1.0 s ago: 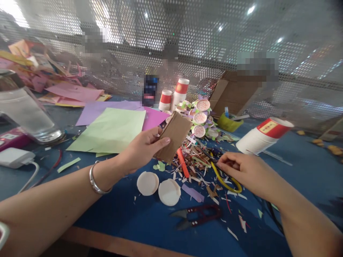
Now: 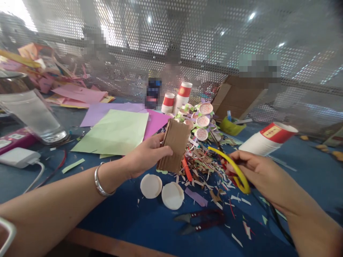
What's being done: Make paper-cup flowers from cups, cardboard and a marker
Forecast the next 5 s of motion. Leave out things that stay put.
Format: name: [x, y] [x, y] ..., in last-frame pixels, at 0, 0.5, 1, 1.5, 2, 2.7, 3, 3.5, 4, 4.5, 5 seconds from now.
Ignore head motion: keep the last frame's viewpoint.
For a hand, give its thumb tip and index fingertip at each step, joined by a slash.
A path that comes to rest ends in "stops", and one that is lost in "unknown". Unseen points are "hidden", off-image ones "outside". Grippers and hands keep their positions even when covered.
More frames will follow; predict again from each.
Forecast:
large brown corrugated cardboard piece: [174, 146] [175, 147] [176, 148] [177, 146] [182, 152] [184, 155] [184, 154] [184, 154] [185, 157] [185, 163] [187, 163]
scissors with yellow and red handles: [229, 167] [244, 167] [247, 162] [223, 173] [217, 178] [217, 181] [217, 181] [218, 181] [219, 184] [220, 188] [222, 190]
left hand: [175, 152]/[179, 143] [179, 149]/[180, 145] [182, 147]/[183, 144] [180, 146]/[182, 142] [186, 153]/[187, 151] [188, 155]/[190, 154] [187, 155]/[189, 153] [188, 155]/[189, 155] [189, 159]/[188, 160] [191, 163]/[190, 166] [195, 160]/[193, 170]
right hand: [224, 166]/[228, 168] [231, 158]/[227, 160] [274, 149]/[223, 156] [213, 170]/[207, 161] [204, 180]/[198, 166] [200, 178]/[197, 170] [198, 179]/[197, 172] [200, 178]/[197, 171] [199, 180]/[201, 177] [197, 184]/[201, 185] [197, 186]/[198, 183]

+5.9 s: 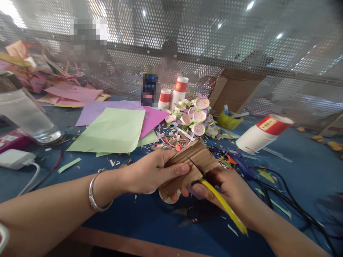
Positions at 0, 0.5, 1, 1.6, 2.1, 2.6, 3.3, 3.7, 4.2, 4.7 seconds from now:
large brown corrugated cardboard piece: [185, 170] [185, 174] [187, 176] [188, 183] [188, 185] [188, 191] [180, 190] [181, 192] hidden hidden
scissors with yellow and red handles: [217, 193] [220, 195] [220, 195] [219, 196] [220, 197] [221, 198] [216, 193] [216, 193] [211, 180] [207, 189]
left hand: [193, 166]/[189, 179] [198, 168]/[195, 185] [198, 167]/[195, 179] [196, 166]/[197, 180] [198, 169]/[201, 183] [200, 170]/[205, 187] [195, 170]/[200, 189] [197, 172]/[200, 190] [163, 148]/[161, 144] [193, 172]/[203, 173]
right hand: [191, 186]/[185, 177] [190, 186]/[191, 177] [194, 181]/[194, 184] [199, 187]/[196, 193] [200, 187]/[196, 191] [198, 186]/[195, 187] [193, 184]/[198, 192] [190, 185]/[194, 191] [189, 174]/[198, 182] [184, 176]/[195, 181]

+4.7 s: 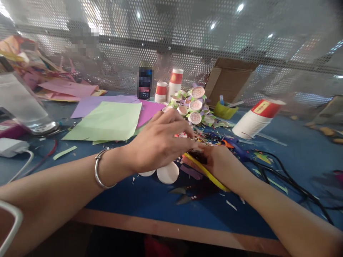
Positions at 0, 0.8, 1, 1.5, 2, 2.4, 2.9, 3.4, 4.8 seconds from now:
large brown corrugated cardboard piece: hidden [153, 159] [153, 159] [155, 148] [134, 127] stops
scissors with yellow and red handles: [204, 168] [220, 150] [225, 145] [224, 144] [219, 145] [214, 150] [213, 148] [207, 158] [215, 162]
small brown corrugated cardboard piece: hidden [186, 137] [191, 135] [192, 133] [189, 137] [181, 144] [174, 133] [181, 139] [181, 148]
left hand: [189, 146]/[198, 147] [185, 140]/[178, 135] [172, 155]/[173, 135] [155, 158]/[167, 137] [161, 110]/[162, 102] [182, 147]/[185, 136] [178, 130]/[176, 130] [185, 137]/[172, 138] [188, 139]/[184, 145]
right hand: [181, 156]/[192, 163] [197, 140]/[209, 152] [201, 140]/[211, 147] [202, 138]/[213, 148] [196, 142]/[214, 151] [193, 143]/[203, 152] [202, 147]/[200, 149] [188, 161]/[188, 156] [188, 155]/[193, 163]

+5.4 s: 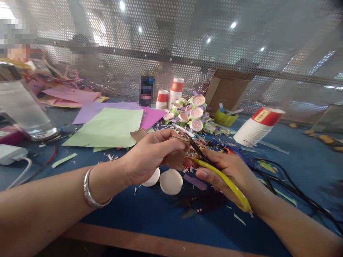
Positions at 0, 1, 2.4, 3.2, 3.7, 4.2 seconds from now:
left hand: [188, 144]/[185, 147] [194, 148]/[187, 150] [190, 149]/[180, 162] [195, 154]/[187, 163] [200, 153]/[187, 164] [199, 153]/[185, 163]
right hand: [193, 169]/[185, 165] [186, 172]/[191, 164] [189, 169]/[198, 170] [190, 169]/[201, 174] [191, 167]/[205, 177] [190, 167]/[201, 177]

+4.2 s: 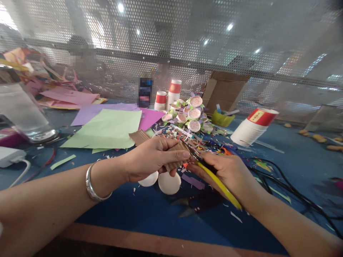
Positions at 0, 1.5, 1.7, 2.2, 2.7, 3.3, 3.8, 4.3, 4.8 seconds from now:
scissors with yellow and red handles: [211, 176] [211, 175] [214, 164] [211, 163] [213, 162] [213, 163] [211, 165] [210, 170] [209, 171]
small brown corrugated cardboard piece: [176, 156] [176, 156] [189, 188] [172, 144] [173, 144] [178, 136] [173, 127] [184, 136] [185, 139]
left hand: [196, 153]/[182, 163] [200, 153]/[189, 161] [215, 183]/[211, 195] [186, 138]/[181, 139] [176, 131]/[168, 135] [176, 135]/[169, 132] [173, 130]/[165, 131] [183, 139]/[175, 141] [184, 141]/[178, 145]
right hand: [187, 166]/[198, 176] [183, 168]/[194, 177] [190, 156]/[199, 169] [188, 154]/[192, 164] [196, 153]/[196, 164] [199, 157]/[189, 159] [191, 159]/[186, 152] [188, 169]/[186, 168] [185, 172]/[187, 169]

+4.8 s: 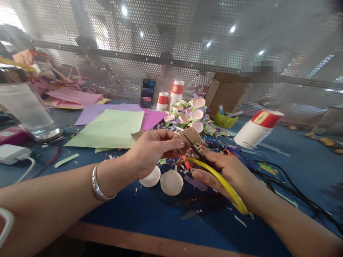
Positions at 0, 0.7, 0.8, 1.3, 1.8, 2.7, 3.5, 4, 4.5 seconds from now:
scissors with yellow and red handles: [213, 173] [214, 174] [214, 174] [215, 177] [214, 177] [212, 174] [211, 172] [213, 167] [212, 165]
small brown corrugated cardboard piece: [189, 139] [188, 143] [189, 144] [189, 147] [189, 148] [187, 146] [186, 145] [179, 148] [177, 139]
left hand: [187, 141]/[181, 145] [190, 145]/[181, 147] [191, 147]/[180, 148] [192, 149]/[182, 151] [193, 149]/[182, 151] [194, 145]/[181, 151] [193, 143]/[180, 148] [190, 142]/[178, 147] [187, 136]/[178, 144]
right hand: [188, 173]/[190, 170] [189, 169]/[193, 176] [188, 169]/[192, 177] [189, 168]/[197, 181] [189, 167]/[197, 181] [189, 165]/[194, 178] [187, 162]/[196, 177] [190, 157]/[203, 175] [195, 162]/[196, 168]

